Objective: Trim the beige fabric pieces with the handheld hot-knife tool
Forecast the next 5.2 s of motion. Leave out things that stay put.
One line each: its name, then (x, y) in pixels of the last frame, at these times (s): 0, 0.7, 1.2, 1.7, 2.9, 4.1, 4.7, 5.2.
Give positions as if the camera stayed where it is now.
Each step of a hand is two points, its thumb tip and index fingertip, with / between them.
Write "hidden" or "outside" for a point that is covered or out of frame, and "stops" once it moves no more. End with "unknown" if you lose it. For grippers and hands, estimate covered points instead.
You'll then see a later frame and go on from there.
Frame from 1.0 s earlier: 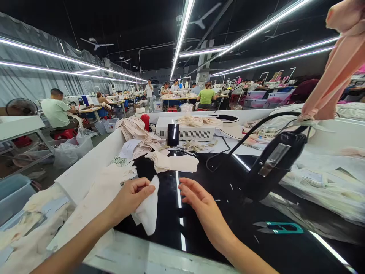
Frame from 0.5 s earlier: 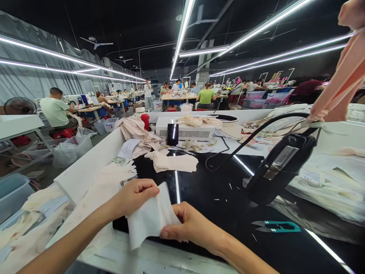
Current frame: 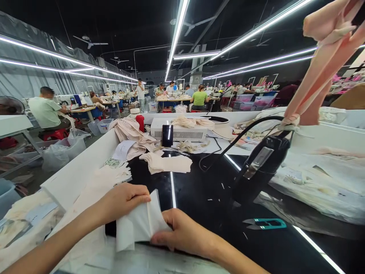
beige fabric piece: (143, 221) (155, 201) (153, 203) (149, 202) (151, 205) stops
black handheld hot-knife tool: (260, 168) (260, 168) (260, 168) (260, 168) (210, 182) stops
left hand: (148, 193)/(141, 204) (169, 236)/(172, 218) (158, 228)/(166, 222) (172, 225)/(172, 232) (179, 227)/(181, 234) (177, 238)/(178, 229) stops
right hand: (151, 241)/(161, 242) (187, 183)/(177, 179) (195, 202)/(177, 198) (253, 182)/(304, 153) (195, 190)/(204, 172) (194, 191)/(204, 174) (195, 185)/(207, 171) (193, 185)/(205, 172)

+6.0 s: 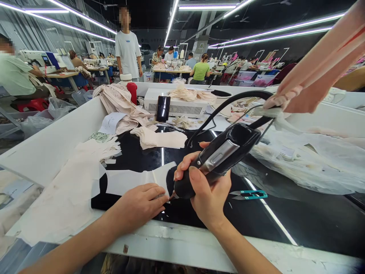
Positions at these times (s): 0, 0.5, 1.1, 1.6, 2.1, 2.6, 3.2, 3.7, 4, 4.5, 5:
beige fabric piece: (142, 179) (142, 179) (146, 189) (136, 190) (134, 188) stops
black handheld hot-knife tool: (217, 159) (218, 158) (246, 153) (239, 146) (233, 148) (233, 149) (237, 155) (242, 156) (225, 151) (234, 152) (237, 153)
left hand: (164, 204)/(169, 199) (165, 204)/(169, 199) (158, 216)/(162, 212) (181, 197)/(187, 194) (179, 198)/(180, 191) (180, 197)/(183, 191) (173, 198)/(179, 195) (168, 199)/(176, 197) stops
right hand: (186, 164)/(202, 149) (186, 163)/(202, 148) (209, 153)/(224, 147) (210, 147)/(224, 146) (207, 149)/(219, 149) (207, 151)/(220, 151) (205, 156)/(222, 152) (208, 157)/(225, 152) (196, 153)/(211, 151) (203, 153)/(218, 148) (204, 154)/(219, 148)

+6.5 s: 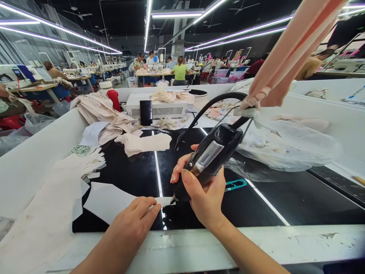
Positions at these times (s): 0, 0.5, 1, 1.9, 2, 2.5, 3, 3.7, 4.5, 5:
beige fabric piece: (123, 201) (124, 197) (126, 195) stops
black handheld hot-knife tool: (208, 161) (214, 168) (216, 177) (216, 174) (217, 174) (217, 174) (202, 158) (193, 161) (194, 158) (189, 153)
left hand: (147, 213)/(160, 206) (142, 209)/(157, 201) (140, 210)/(156, 207) (153, 233)/(159, 211) (152, 232)/(158, 211) (152, 225)/(159, 213) (151, 231)/(160, 212) (152, 233)/(160, 214) (153, 240)/(158, 216) (152, 239)/(159, 215)
right hand: (176, 166)/(195, 159) (180, 173)/(198, 160) (177, 182)/(200, 166) (178, 179)/(197, 167) (179, 179)/(198, 166) (177, 180)/(198, 166) (171, 165)/(188, 156) (162, 167)/(180, 156) (163, 166)/(179, 151) (161, 161)/(176, 148)

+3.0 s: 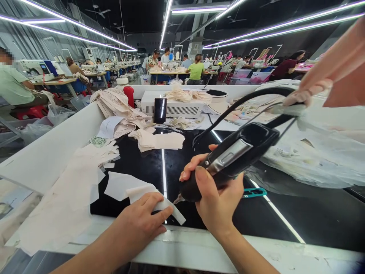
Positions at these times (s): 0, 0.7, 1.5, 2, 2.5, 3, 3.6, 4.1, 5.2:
beige fabric piece: (141, 190) (142, 190) (140, 191) (140, 189) (139, 189) (140, 190) (150, 195) (152, 194) (148, 188)
black handheld hot-knife tool: (228, 160) (217, 161) (219, 159) (213, 153) (209, 157) (203, 154) (200, 145) (232, 163) (229, 166)
left hand: (160, 226)/(170, 210) (161, 228)/(171, 211) (162, 235)/(169, 213) (161, 234)/(170, 212) (159, 235)/(169, 213) (156, 231)/(169, 213) (126, 200)/(148, 203) (147, 211)/(154, 209) (157, 212)/(173, 206)
right hand: (192, 164)/(210, 156) (182, 165)/(201, 156) (183, 163)/(201, 150) (182, 158)/(197, 147) (179, 160)/(195, 151) (174, 156)/(191, 151) (175, 147)/(189, 146) (196, 165)/(215, 160) (189, 171)/(209, 163)

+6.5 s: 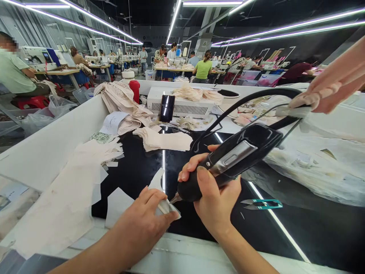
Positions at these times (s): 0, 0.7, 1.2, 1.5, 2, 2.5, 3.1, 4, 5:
beige fabric piece: (155, 186) (159, 204) (161, 206) (161, 206) (161, 205) (152, 225) stops
black handheld hot-knife tool: (229, 160) (250, 174) (242, 165) (232, 164) (226, 161) (231, 166) (230, 167) (215, 156) (224, 146)
left hand: (162, 215)/(179, 213) (160, 221)/(168, 212) (163, 222)/(168, 213) (162, 224)/(170, 213) (165, 223)/(169, 208) (145, 189)/(160, 194) (132, 193)/(161, 200) (131, 196)/(160, 202) (146, 192)/(161, 191)
right hand: (195, 162)/(209, 150) (206, 177)/(220, 160) (203, 168)/(216, 153) (195, 165)/(208, 152) (191, 164)/(206, 152) (190, 167)/(208, 161) (187, 168)/(202, 167) (181, 156)/(195, 150) (190, 146)/(203, 142)

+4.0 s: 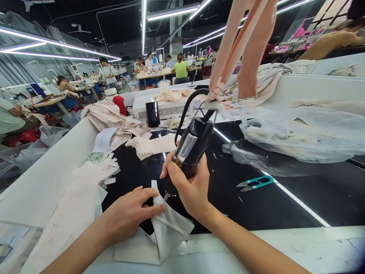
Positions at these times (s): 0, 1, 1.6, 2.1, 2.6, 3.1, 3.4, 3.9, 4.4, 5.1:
beige fabric piece: (160, 232) (159, 233) (169, 238) (159, 209) (166, 183) (161, 142) stops
black handheld hot-knife tool: (189, 152) (196, 141) (277, 97) (277, 97) (277, 97) (277, 97) (277, 97) (277, 97) (277, 97) hidden
left hand: (135, 209)/(164, 207) (148, 201)/(162, 196) (167, 197)/(174, 207) (138, 170)/(147, 173) (148, 158)/(144, 170) unknown
right hand: (166, 159)/(177, 150) (171, 148)/(183, 140) (178, 174)/(169, 184) (148, 178)/(147, 183) (147, 161)/(149, 167) (166, 136)/(168, 137) (169, 140)/(168, 138) (170, 140)/(164, 138) (170, 144)/(165, 146) (159, 169)/(154, 175)

